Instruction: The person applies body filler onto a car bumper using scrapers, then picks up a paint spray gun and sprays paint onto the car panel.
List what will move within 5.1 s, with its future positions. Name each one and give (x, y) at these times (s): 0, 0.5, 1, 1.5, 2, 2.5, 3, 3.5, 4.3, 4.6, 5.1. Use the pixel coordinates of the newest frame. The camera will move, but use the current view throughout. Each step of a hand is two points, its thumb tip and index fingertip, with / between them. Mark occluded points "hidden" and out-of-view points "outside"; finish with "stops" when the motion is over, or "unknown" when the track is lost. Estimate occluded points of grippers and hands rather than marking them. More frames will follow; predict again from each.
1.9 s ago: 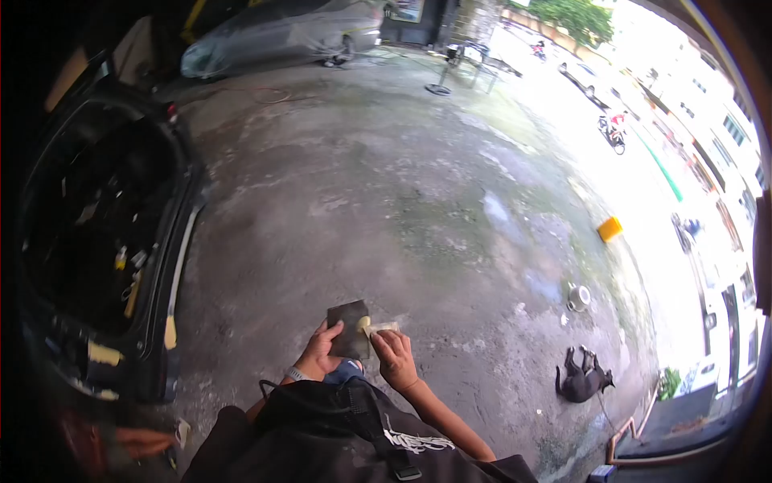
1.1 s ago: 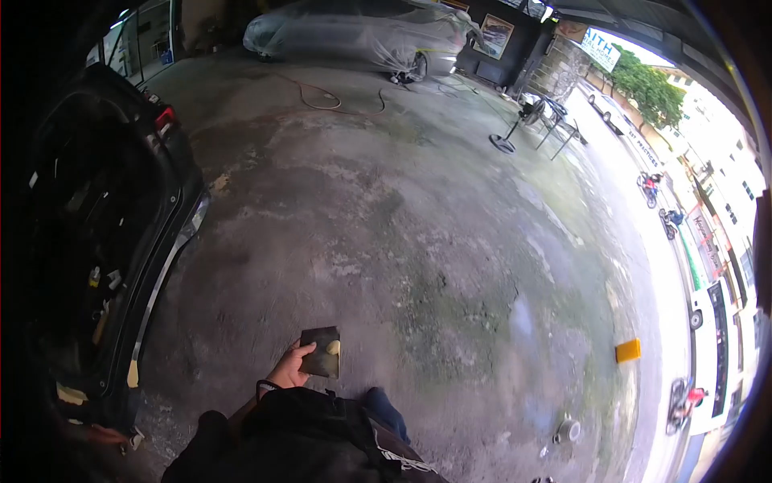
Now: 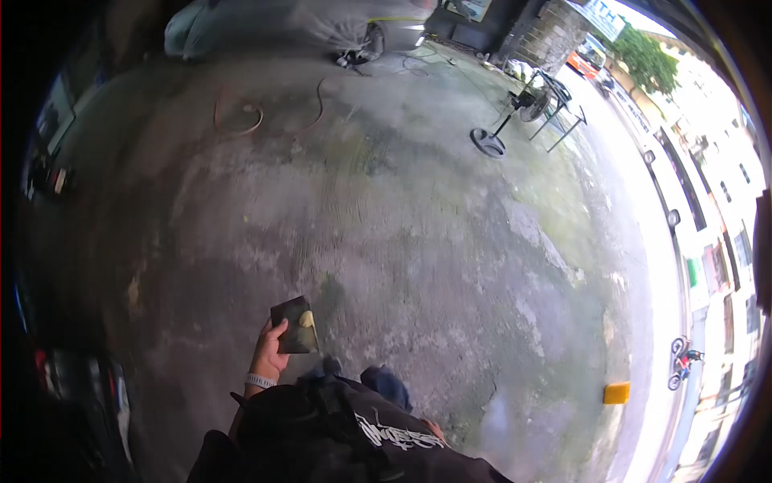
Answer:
metal scraper plate with yellow filler: (294, 326) (366, 176) (389, 103) (438, 45) (459, 37) (480, 37) (475, 43) (492, 44) (522, 55) (537, 65) (545, 70)
metal filler scraper blade: hidden hidden (456, 145) (468, 116) (477, 39) (487, 37) (498, 47) (513, 54) (540, 66) (546, 70) (548, 71)
left hand: (285, 316)/(289, 309) (358, 168)/(357, 167) (384, 98)/(384, 100) (437, 39)/(438, 42) (458, 33)/(459, 35) (481, 35)/(482, 38) (474, 41)/(474, 42) (492, 42)/(492, 44) (523, 54)/(524, 57) (538, 64)/(540, 67) (547, 70)/(548, 73)
right hand: (419, 428)/(418, 413) (439, 283)/(439, 271) (458, 149)/(453, 142) (471, 119)/(470, 114) (477, 42)/(474, 36) (487, 39)/(484, 36) (498, 48)/(496, 45) (512, 55)/(512, 53) (539, 66)/(540, 65) (544, 70)/(546, 70) (546, 71)/(549, 71)

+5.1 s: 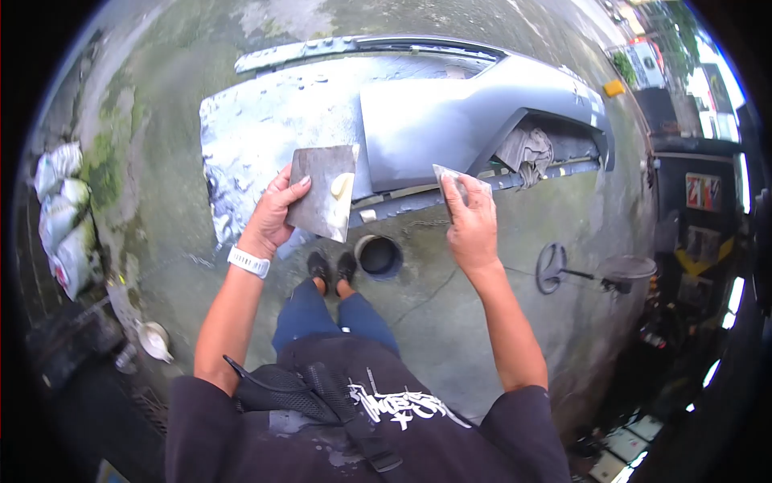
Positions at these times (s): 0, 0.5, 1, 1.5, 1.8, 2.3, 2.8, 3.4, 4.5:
metal scraper plate with yellow filler: (323, 191) (238, 122) (254, 93) (338, 82) (340, 89) (338, 86) (338, 86) (347, 67) (351, 94)
metal filler scraper blade: (460, 186) (448, 167) (422, 150) (431, 133) (429, 133) (428, 134) (410, 139) (371, 140) (433, 148)
left hand: (308, 176)/(316, 155) (232, 104)/(250, 88) (254, 76)/(278, 71) (348, 67)/(366, 74) (350, 74)/(368, 83) (349, 72)/(368, 82) (348, 71)/(366, 82) (356, 54)/(372, 62) (363, 79)/(377, 87)
right hand: (455, 204)/(447, 173) (452, 202)/(454, 159) (419, 180)/(428, 145) (425, 156)/(437, 130) (423, 154)/(436, 130) (422, 153)/(435, 130) (396, 150)/(414, 127) (353, 150)/(371, 128) (430, 167)/(439, 142)

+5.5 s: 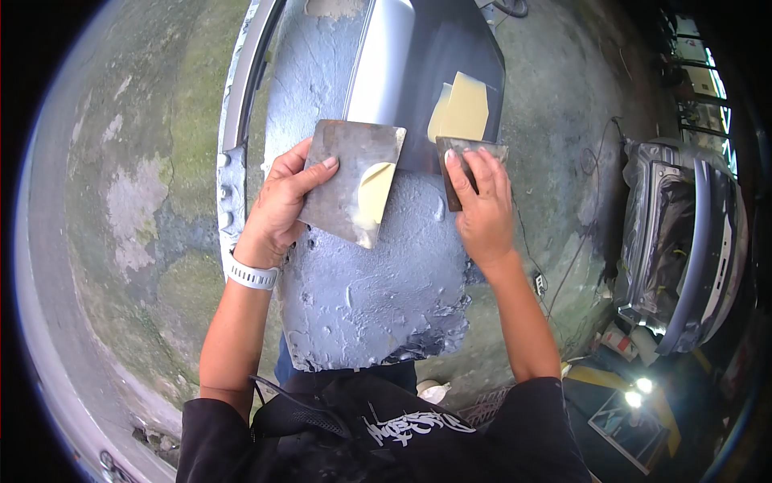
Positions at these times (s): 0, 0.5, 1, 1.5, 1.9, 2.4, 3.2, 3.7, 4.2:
metal scraper plate with yellow filler: (352, 181) (363, 169) (337, 161) (351, 177) (351, 175) (346, 175) (420, 225) (378, 185) (339, 183)
metal filler scraper blade: (469, 165) (466, 170) (462, 112) (462, 75) (455, 120) (449, 181) (525, 226) (480, 233) (477, 65)
left hand: (335, 159)/(342, 137) (342, 146)/(350, 112) (324, 140)/(331, 114) (334, 156)/(343, 129) (333, 155)/(342, 130) (326, 154)/(336, 129) (400, 199)/(399, 154) (348, 159)/(354, 125) (317, 160)/(329, 137)
right hand: (467, 186)/(449, 154) (466, 209)/(446, 175) (496, 161)/(461, 121) (477, 108)/(448, 70) (461, 147)/(431, 108) (455, 202)/(426, 168) (504, 261)/(508, 244) (494, 254)/(465, 244) (514, 92)/(473, 53)

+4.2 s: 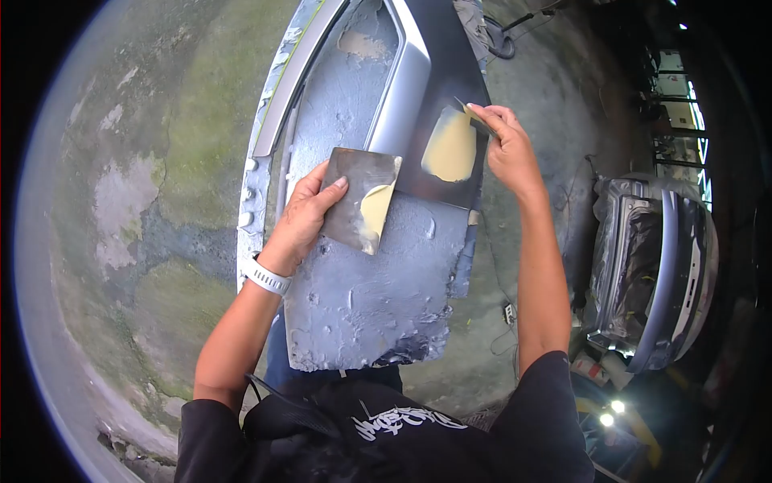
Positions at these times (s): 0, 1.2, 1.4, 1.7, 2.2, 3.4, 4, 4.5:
metal scraper plate with yellow filler: (359, 198) (362, 199) (362, 199) (361, 199) (349, 228) (458, 358) (473, 341) (480, 343)
metal filler scraper blade: (473, 115) (446, 152) (443, 176) (437, 201) (515, 257) (501, 189) (468, 179) (509, 192)
left hand: (345, 177)/(353, 160) (345, 178)/(355, 160) (345, 178)/(354, 160) (345, 178)/(353, 159) (333, 214)/(337, 186) (447, 367)/(430, 344) (463, 355)/(443, 340) (472, 356)/(451, 342)
right hand: (499, 137)/(471, 105) (451, 178)/(430, 142) (441, 201)/(422, 164) (432, 219)/(412, 188) (505, 289)/(502, 261) (493, 201)/(475, 201) (469, 188)/(447, 199) (507, 203)/(491, 205)

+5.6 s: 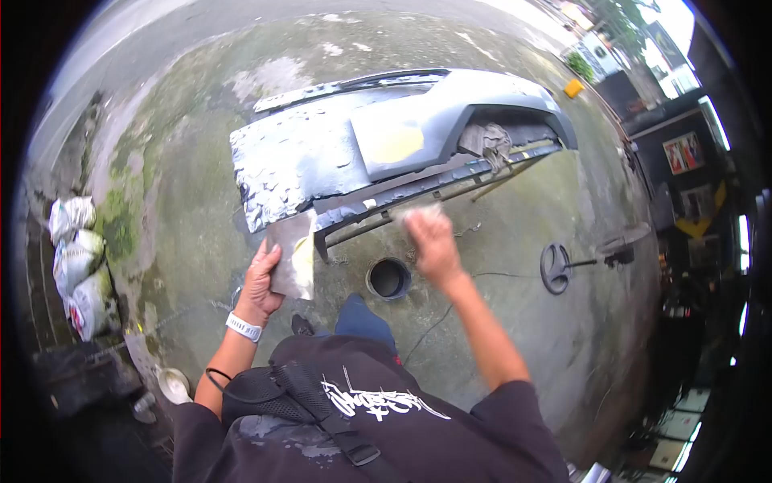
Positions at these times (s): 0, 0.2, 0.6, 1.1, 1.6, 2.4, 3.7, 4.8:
metal scraper plate with yellow filler: (292, 254) (277, 293) (313, 325) (312, 307) (286, 335) outside outside outside
metal filler scraper blade: (416, 219) (451, 131) (435, 133) (449, 176) (307, 334) outside outside hidden
left hand: (279, 247)/(282, 229) (261, 292)/(260, 277) (294, 331)/(289, 319) (291, 312)/(284, 298) (277, 331)/(264, 315) (209, 471)/(198, 463) outside outside
right hand: (419, 232)/(410, 210) (439, 141)/(432, 120) (432, 141)/(423, 120) (445, 187)/(431, 163) (324, 338)/(300, 333) (207, 447)/(197, 461) outside unknown

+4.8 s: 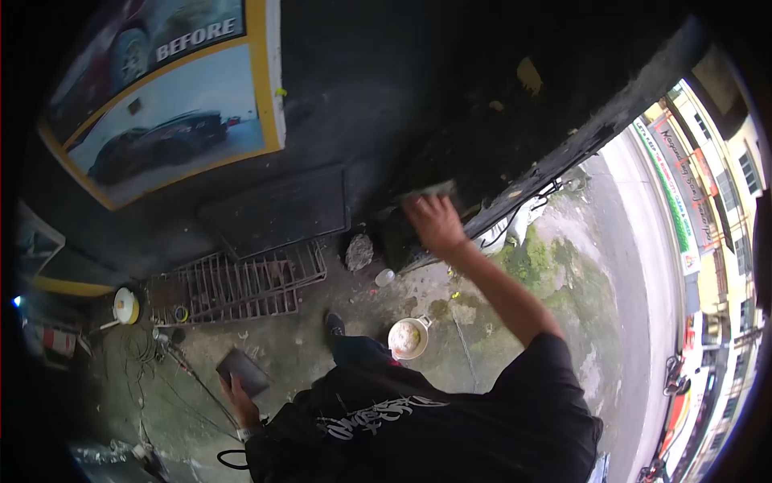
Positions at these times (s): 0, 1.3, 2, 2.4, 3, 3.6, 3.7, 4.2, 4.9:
metal scraper plate with yellow filler: (242, 373) (188, 336) (225, 330) (259, 284) (242, 290) (242, 289) (242, 289) (242, 289) hidden
metal filler scraper blade: (432, 198) (210, 290) (221, 298) (251, 264) (238, 275) (230, 283) (230, 283) (230, 283) hidden
left hand: (230, 370)/(221, 360) (181, 341)/(183, 337) (220, 347)/(229, 348) (318, 399)/(311, 407) (330, 417)/(334, 431) (386, 472)/(390, 482) (400, 478)/outside (356, 479)/outside (152, 469)/(157, 470)
right hand: (421, 219)/(409, 198) (215, 288)/(212, 281) (234, 310)/(233, 309) (260, 277)/(258, 277) (247, 284)/(246, 281) (291, 320)/(286, 325) (299, 332)/(293, 322) (219, 349)/(214, 347) (135, 361)/(137, 357)

